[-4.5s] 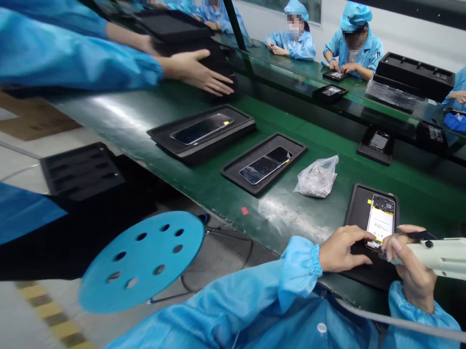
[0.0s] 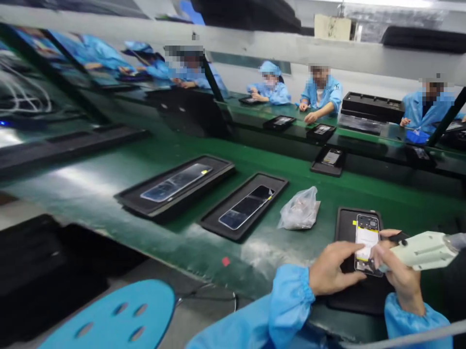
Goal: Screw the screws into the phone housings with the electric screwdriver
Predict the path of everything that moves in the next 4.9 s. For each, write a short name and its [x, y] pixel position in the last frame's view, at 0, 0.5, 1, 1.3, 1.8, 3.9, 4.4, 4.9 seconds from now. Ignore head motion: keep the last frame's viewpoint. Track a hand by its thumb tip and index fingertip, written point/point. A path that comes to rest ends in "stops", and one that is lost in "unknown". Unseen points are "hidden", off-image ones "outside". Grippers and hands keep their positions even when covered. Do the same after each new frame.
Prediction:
white electric screwdriver: [422, 252] [427, 243] [422, 244] [419, 244] [414, 251] hidden hidden [436, 273]
left hand: [363, 270]/[367, 248] [320, 170]/[326, 166] [310, 176]/[318, 168] [311, 178]/[318, 171] [313, 178]/[317, 171] [298, 204]/[301, 205] unknown
right hand: [381, 246]/[383, 240] [389, 238]/[395, 231] [385, 239]/[389, 234] [384, 239]/[389, 232] [380, 243]/[384, 245] unknown

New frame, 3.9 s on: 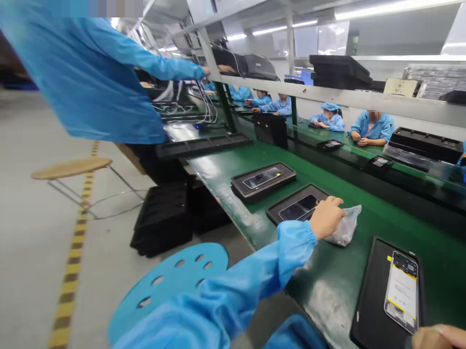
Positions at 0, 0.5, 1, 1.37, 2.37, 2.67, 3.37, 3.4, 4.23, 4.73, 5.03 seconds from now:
white electric screwdriver: hidden hidden outside outside [445, 283] [433, 270] [450, 264] [450, 264] [449, 257] [427, 237] [425, 237]

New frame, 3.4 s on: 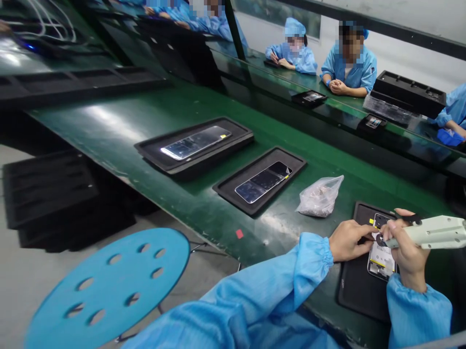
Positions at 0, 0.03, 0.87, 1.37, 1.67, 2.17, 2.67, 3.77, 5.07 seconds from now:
white electric screwdriver: [435, 233] [435, 233] [437, 227] [411, 205] [408, 204] [404, 204] [404, 205] [434, 210] [440, 234]
left hand: [371, 244]/[380, 233] [371, 244]/[380, 233] [341, 299]/[341, 291] [323, 201]/[324, 201] unknown
right hand: [389, 221]/[394, 216] [389, 221]/[395, 215] [394, 217]/[403, 208] [379, 202]/[387, 197] [378, 202]/[386, 197] [375, 202]/[382, 203] [376, 204]/[382, 204] [393, 205]/[402, 195] [412, 218]/[419, 210]

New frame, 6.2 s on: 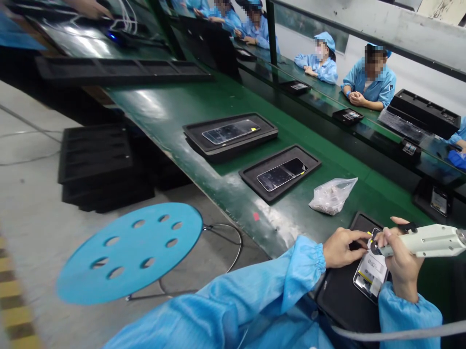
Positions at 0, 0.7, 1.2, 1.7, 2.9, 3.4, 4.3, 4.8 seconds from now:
white electric screwdriver: [430, 241] [418, 209] [416, 209] [409, 209] [453, 258] [437, 262] [457, 265] [451, 262]
clear plastic bag of screws: [332, 196] [342, 196] [338, 196] hidden [335, 196] stops
left hand: [368, 255]/[376, 240] [335, 195]/[339, 197] [332, 203]/[336, 202] unknown
right hand: [386, 229]/[395, 219] [389, 205]/[397, 201] [387, 204]/[395, 202] [384, 205]/[390, 205] [421, 237]/[432, 235] [419, 241]/[428, 237] [421, 241]/[431, 238] [409, 243]/[416, 239]

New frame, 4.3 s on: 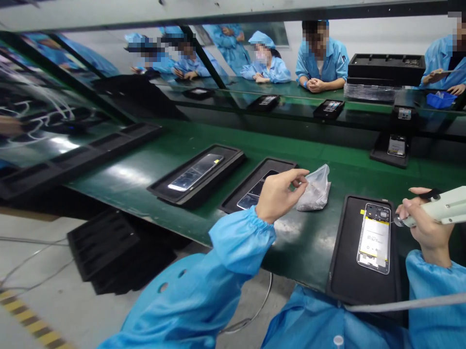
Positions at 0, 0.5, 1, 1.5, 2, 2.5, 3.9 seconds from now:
white electric screwdriver: [443, 208] [434, 210] [427, 211] [425, 211] [420, 212] [421, 177] [442, 198]
left hand: [308, 185]/[313, 177] [373, 233]/[379, 225] [371, 233]/[378, 224] [373, 234]/[376, 220] [375, 234]/[376, 214] [354, 218]/[364, 202] [352, 219]/[363, 201]
right hand: [403, 199]/[413, 192] [390, 207]/[397, 200] [383, 208]/[391, 199] [381, 209]/[389, 201] [380, 208]/[389, 195] [386, 179]/[398, 173] [396, 191]/[407, 182]

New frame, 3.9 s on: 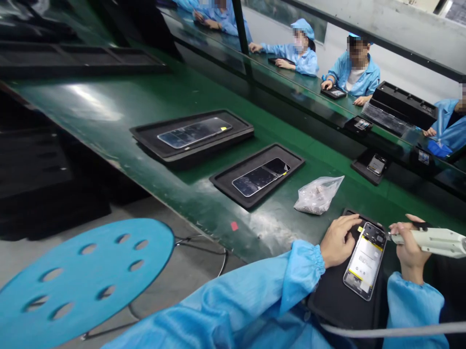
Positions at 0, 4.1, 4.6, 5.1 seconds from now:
white electric screwdriver: [438, 241] hidden hidden [386, 252]
clear plastic bag of screws: [317, 196] [317, 196] [317, 196] [301, 170]
black tray with dark-screen phone: [258, 175] [188, 123] [168, 120] [168, 120]
left hand: [347, 237]/[363, 222] [152, 116]/[146, 130] [278, 193]/[277, 153] [298, 157]/[298, 158]

